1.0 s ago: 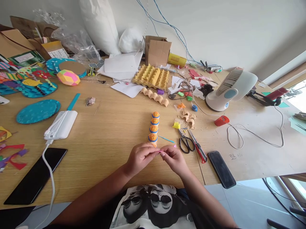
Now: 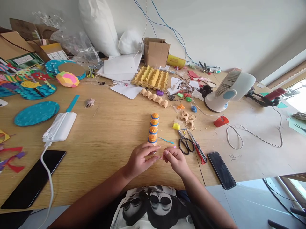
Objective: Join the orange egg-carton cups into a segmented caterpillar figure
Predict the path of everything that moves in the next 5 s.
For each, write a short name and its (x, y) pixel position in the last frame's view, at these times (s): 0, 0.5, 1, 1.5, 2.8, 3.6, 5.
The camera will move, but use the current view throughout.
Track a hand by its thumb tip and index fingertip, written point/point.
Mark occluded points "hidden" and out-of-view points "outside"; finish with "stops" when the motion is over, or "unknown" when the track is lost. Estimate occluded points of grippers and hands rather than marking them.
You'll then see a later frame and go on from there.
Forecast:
thin pink clay strip: (161, 157) (158, 152) (159, 152) stops
left hand: (158, 156)/(160, 147) (158, 154)/(161, 150) (156, 152)/(159, 151) (157, 152)/(159, 150) (155, 149)/(156, 148) (158, 153)/(159, 152) (156, 150)/(156, 151)
right hand: (164, 150)/(163, 161) (162, 150)/(158, 157) (160, 152)/(158, 154) (159, 153)/(160, 155) (165, 149)/(162, 159) (164, 150)/(161, 159) (168, 150)/(168, 150)

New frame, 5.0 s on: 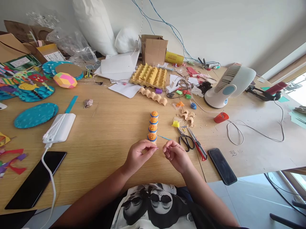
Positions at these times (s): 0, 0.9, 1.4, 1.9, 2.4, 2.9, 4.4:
left hand: (155, 148)/(156, 149) (156, 151)/(158, 149) (158, 154)/(160, 151) (157, 153)/(159, 151) (159, 155)/(161, 152) (157, 153)/(158, 153) (158, 156)/(160, 153)
right hand: (168, 148)/(168, 147) (164, 149)/(161, 148) (160, 152)/(160, 154) (160, 153)/(160, 154) (160, 152)/(160, 156) (166, 147)/(162, 153) (161, 154)/(162, 157)

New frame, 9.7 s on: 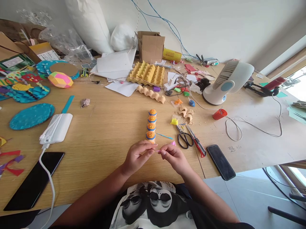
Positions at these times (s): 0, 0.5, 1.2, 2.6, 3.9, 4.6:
left hand: (154, 151)/(157, 147) (157, 157)/(157, 154) (157, 153)/(158, 151) (158, 156)/(160, 153) (157, 156)/(157, 156) (156, 154)/(158, 154)
right hand: (161, 151)/(161, 155) (161, 153)/(162, 158) (160, 154)/(160, 157) (159, 156)/(159, 157) stops

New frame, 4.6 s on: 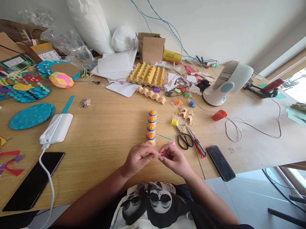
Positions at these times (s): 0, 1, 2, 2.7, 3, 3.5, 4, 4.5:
right hand: (158, 157)/(159, 155) (160, 155)/(159, 157) (162, 153)/(162, 160) (163, 152)/(164, 161) (163, 152)/(162, 161) (162, 152)/(163, 158) (161, 155)/(162, 159) (159, 157)/(158, 159)

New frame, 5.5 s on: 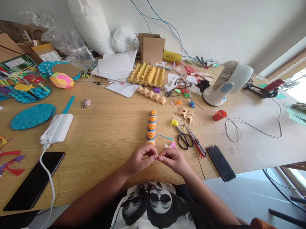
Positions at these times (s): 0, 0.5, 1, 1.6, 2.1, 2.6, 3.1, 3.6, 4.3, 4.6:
thin pink clay strip: (158, 157) (157, 155) (158, 154) (159, 154) (159, 151) (158, 152) (158, 153) (158, 154) (157, 153) (156, 146)
left hand: (158, 155)/(156, 158) (155, 152)/(154, 155) (156, 153)/(156, 153) (157, 153)/(156, 155) (156, 152)/(155, 154) (155, 151)/(155, 152) (156, 153)/(156, 154) (157, 153)/(155, 156) (155, 151)/(155, 152) (146, 138)/(147, 138)
right hand: (157, 158)/(159, 161) (155, 161)/(156, 158) (157, 157)/(158, 158) (158, 155)/(159, 156) (161, 152)/(162, 153) (158, 154)/(160, 154) (158, 154)/(160, 154) (159, 153)/(160, 155) (158, 154)/(160, 155) (155, 147)/(158, 148)

